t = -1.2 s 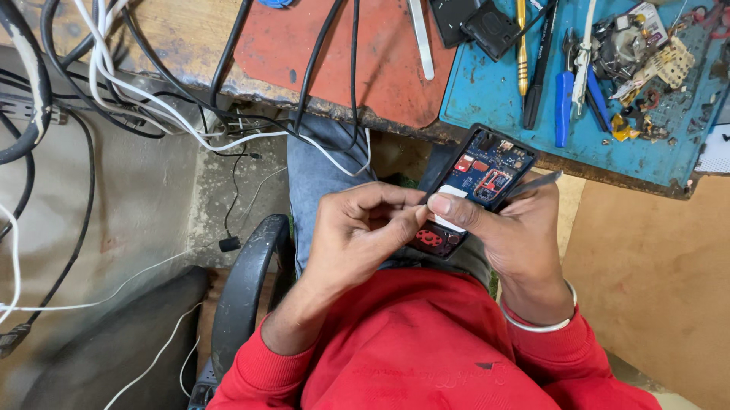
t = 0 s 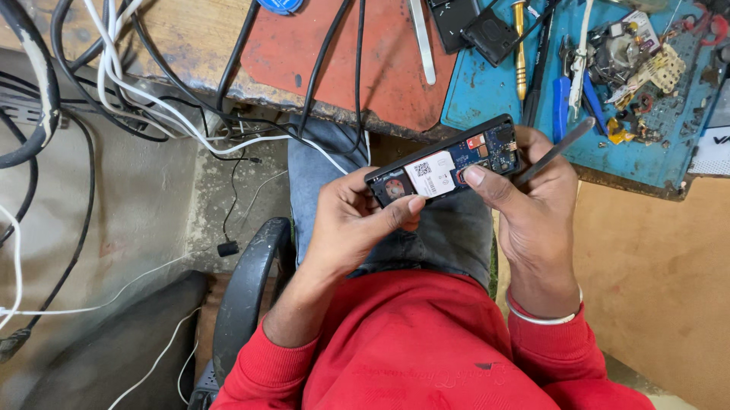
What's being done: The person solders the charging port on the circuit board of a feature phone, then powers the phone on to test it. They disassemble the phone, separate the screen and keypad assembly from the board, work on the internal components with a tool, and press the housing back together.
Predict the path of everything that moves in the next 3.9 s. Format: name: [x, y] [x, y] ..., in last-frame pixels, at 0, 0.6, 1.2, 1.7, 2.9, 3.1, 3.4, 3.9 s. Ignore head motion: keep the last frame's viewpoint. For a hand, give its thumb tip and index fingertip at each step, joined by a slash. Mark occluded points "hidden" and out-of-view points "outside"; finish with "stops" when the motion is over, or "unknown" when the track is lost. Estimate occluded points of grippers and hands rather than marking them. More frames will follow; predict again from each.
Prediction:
opened black feature phone: [445, 169] [346, 154] [356, 114] [367, 100] [383, 95] [379, 87] [379, 79] [383, 82]
metal tweezers: [553, 151] [485, 123] [420, 54] stops
small silver-white shield cover: hidden hidden outside [464, 24] [434, 171] [427, 133] [397, 130] [394, 134]
left hand: [414, 201]/[413, 184] [350, 161]/[355, 129] [335, 101]/[360, 81] [313, 87]/[384, 70] [336, 93]/[408, 79] [333, 93]/[397, 69] [337, 94]/[395, 62] [342, 101]/[394, 62]
right hand: [475, 172]/[491, 136] [462, 164]/[463, 129] outside [482, 34]/[490, 12] [442, 172]/[471, 157] [435, 149]/[445, 118] [413, 141]/[416, 121] [407, 141]/[416, 127]

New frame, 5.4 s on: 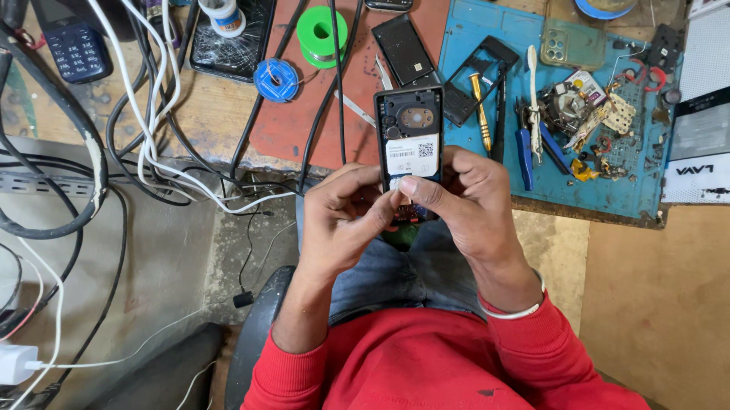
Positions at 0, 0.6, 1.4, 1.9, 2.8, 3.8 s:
opened black feature phone: [411, 154] [347, 148] [370, 141] [386, 164] [401, 205] [411, 215]
small silver-white shield cover: [401, 189] [352, 180] [373, 180] [378, 198] hidden hidden
black phone housing frame: [477, 80] [477, 80] [493, 124] [443, 179] [405, 198] [413, 206]
left hand: [393, 198]/[394, 178] [352, 193]/[341, 134] [406, 170]/[372, 121] [417, 202]/[408, 159] [395, 194]/[418, 177] [394, 204]/[419, 192]
right hand: [412, 184]/[407, 168] [464, 123]/[475, 79] [499, 131]/[514, 102] [428, 268]/[497, 101] [398, 261]/[412, 151] [435, 198]/[433, 155]

